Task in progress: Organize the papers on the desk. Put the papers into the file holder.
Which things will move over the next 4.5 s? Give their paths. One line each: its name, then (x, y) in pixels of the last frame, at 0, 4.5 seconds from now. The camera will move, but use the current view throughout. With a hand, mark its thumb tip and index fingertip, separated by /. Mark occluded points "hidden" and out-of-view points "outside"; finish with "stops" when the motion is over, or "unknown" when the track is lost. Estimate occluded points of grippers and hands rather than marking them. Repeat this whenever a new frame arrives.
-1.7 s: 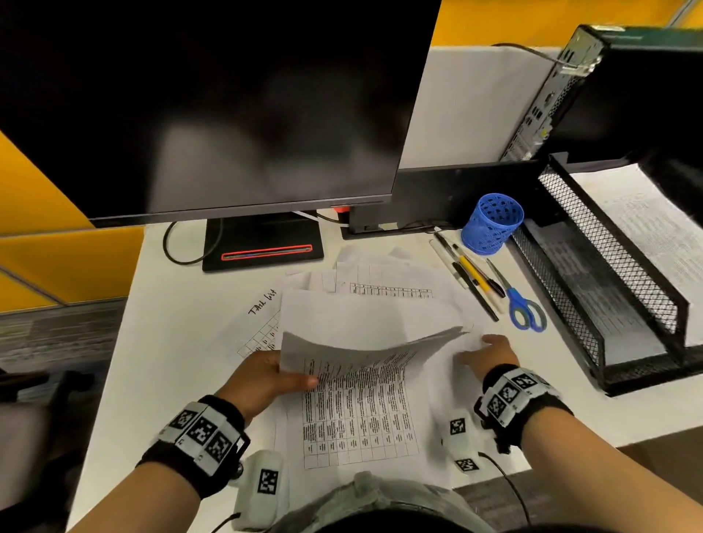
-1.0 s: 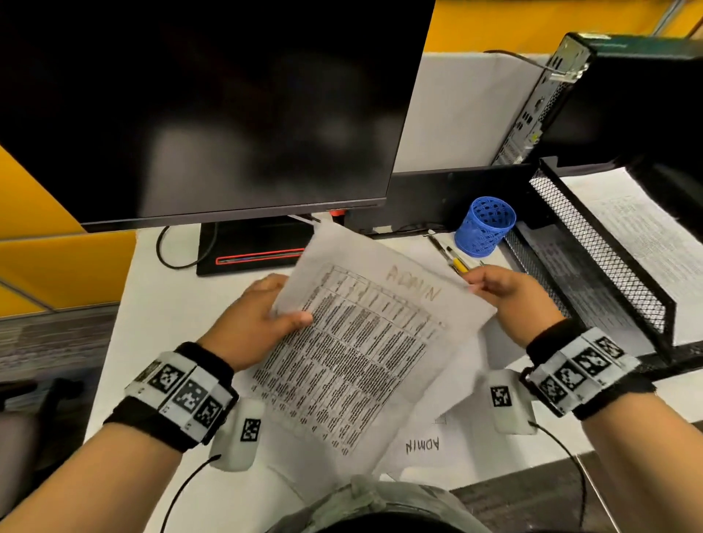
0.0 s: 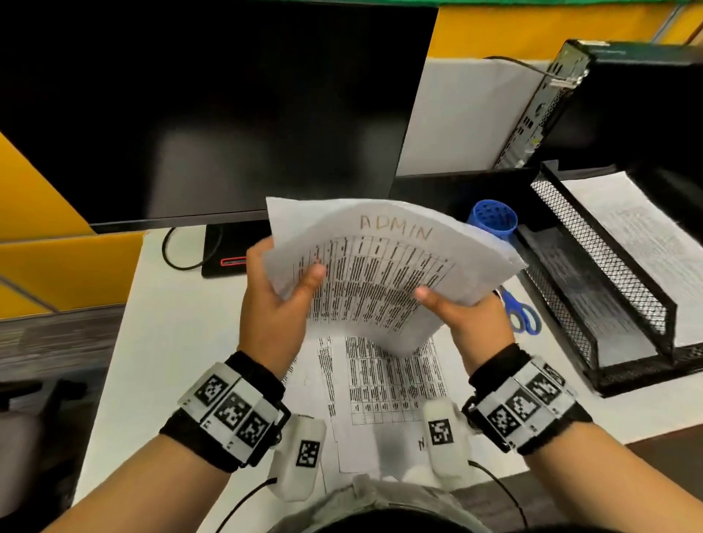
paper stack with brown ADMIN heading: (376, 280) (646, 245)

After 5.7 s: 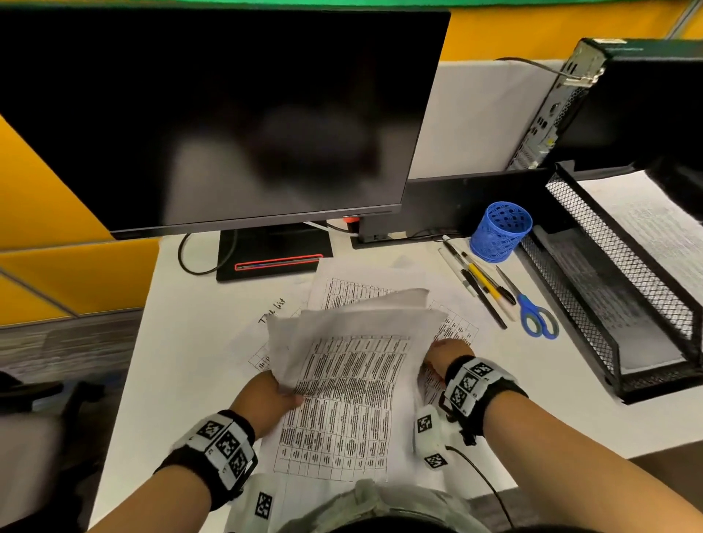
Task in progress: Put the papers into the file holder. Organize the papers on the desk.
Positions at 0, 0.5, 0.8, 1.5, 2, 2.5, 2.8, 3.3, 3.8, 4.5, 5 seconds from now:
paper stack with black ADMIN label: (346, 393) (339, 390) (346, 342) (385, 259) (374, 274) (383, 267) (410, 260) hidden hidden hidden (673, 249)
left hand: (302, 398)/(298, 393) (296, 386)/(293, 377) (288, 339)/(298, 331) (314, 266)/(307, 234) (315, 285)/(310, 261) (341, 297)/(343, 281) (399, 298)/(389, 271) unknown
right hand: (428, 350)/(426, 351) (425, 352)/(420, 349) (437, 351)/(430, 345) (440, 280)/(465, 245) (436, 299)/(443, 265) (474, 319)/(474, 301) (527, 338)/(514, 317) unknown

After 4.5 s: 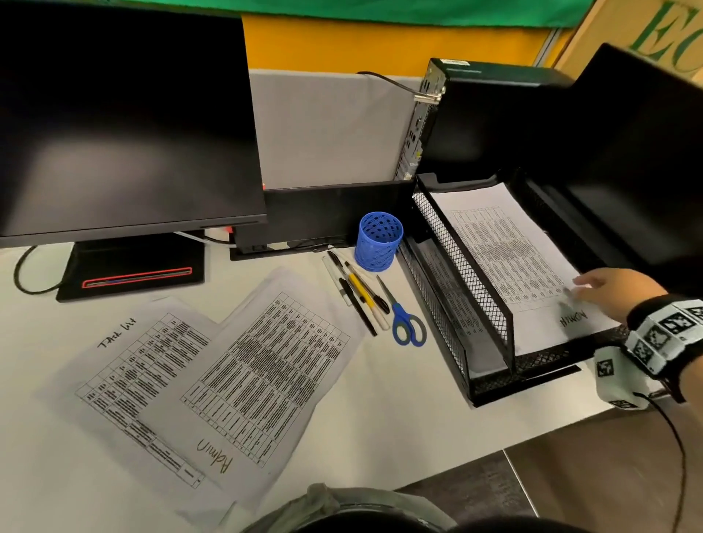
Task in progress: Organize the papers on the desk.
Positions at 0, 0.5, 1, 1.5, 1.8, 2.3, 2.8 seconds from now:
printed sheets with brown cursive Admin label: (269, 379) (269, 379) (257, 371) (263, 374) (262, 382) (183, 401) (138, 304)
printed sheets labeled Task List: (148, 374) (148, 374) (166, 356) (159, 387) (147, 400) (178, 263) (193, 179)

